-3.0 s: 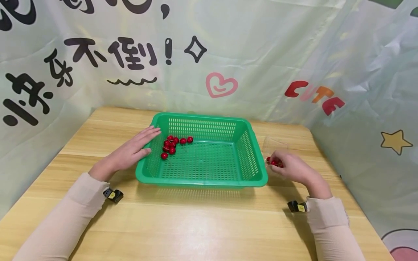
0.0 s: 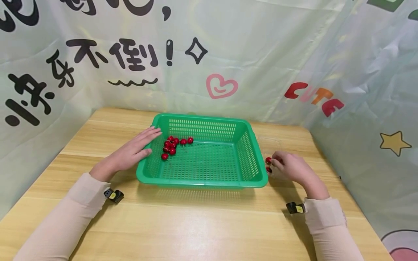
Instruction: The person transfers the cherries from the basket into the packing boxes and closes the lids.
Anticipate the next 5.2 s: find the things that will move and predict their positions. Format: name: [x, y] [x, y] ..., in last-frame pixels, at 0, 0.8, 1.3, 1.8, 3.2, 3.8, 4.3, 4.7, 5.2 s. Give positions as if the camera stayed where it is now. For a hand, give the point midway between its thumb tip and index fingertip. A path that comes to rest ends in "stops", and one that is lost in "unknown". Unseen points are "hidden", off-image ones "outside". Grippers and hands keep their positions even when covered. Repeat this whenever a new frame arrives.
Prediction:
right hand: [276, 162] [266, 145] [244, 138] [219, 132] [169, 135] [167, 143] [168, 150] [171, 152] [173, 155]

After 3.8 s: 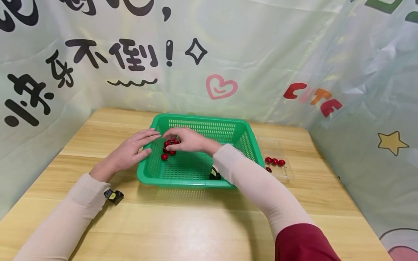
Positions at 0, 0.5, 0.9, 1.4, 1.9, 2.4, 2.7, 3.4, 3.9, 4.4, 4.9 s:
red cherry: [172, 152] [172, 151] [172, 152] [172, 153] [172, 148] [174, 140] [175, 137] [180, 134] [185, 136] hidden hidden
right hand: [167, 143] [168, 150] [171, 153] [173, 155] [172, 152] [172, 144] [174, 140] [180, 138] [187, 137] [200, 135] [215, 128]

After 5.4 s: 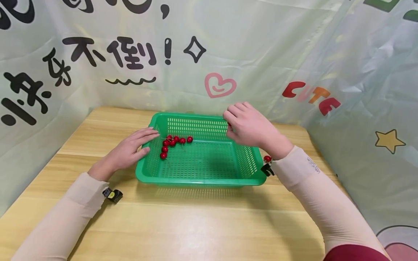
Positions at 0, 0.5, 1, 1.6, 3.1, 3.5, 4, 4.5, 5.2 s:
red cherry: hidden [251, 130] [269, 137] [279, 149] [278, 165] [276, 168] [273, 172] [278, 171] [278, 171]
right hand: [235, 124] [253, 131] [272, 140] [281, 151] [277, 170] [274, 173] [275, 167] [274, 163] [265, 146]

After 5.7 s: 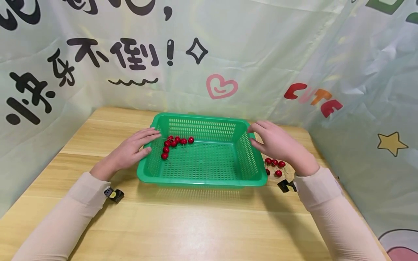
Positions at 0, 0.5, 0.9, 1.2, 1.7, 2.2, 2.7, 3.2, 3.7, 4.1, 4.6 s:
red cherry: [191, 141] [191, 141] [191, 141] [191, 141] [191, 141] [191, 141] [191, 141] [192, 140] [197, 142] [197, 140] [198, 134]
right hand: [253, 138] [236, 132] [221, 128] [205, 127] [186, 128] [187, 126] [187, 135] [191, 141] [196, 148] [197, 145] [197, 138]

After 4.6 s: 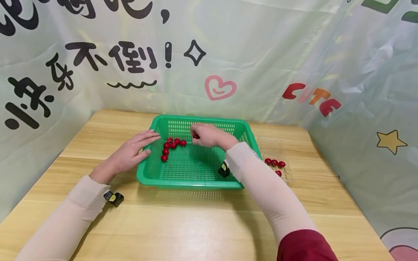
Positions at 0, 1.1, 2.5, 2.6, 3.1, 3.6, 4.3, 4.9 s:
red cherry: [197, 136] [202, 130] [243, 127] [247, 128] [266, 136] [279, 147] [287, 158] [284, 166]
right hand: [197, 139] [205, 131] [250, 128] [253, 129] [271, 137] [281, 148] [287, 161] [285, 170]

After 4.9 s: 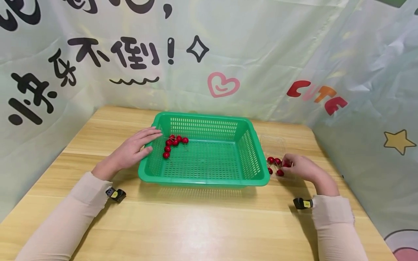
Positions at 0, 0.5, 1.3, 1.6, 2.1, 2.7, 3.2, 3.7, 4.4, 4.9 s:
red cherry: [287, 165] [286, 170] [286, 174] stops
right hand: [288, 169] [284, 171] [282, 163] [276, 153] [265, 138] [239, 126] [217, 122] [200, 120] [187, 125] [182, 137]

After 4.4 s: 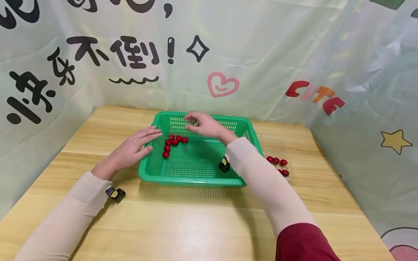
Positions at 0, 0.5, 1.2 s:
right hand: [187, 124] [182, 136] [184, 141]

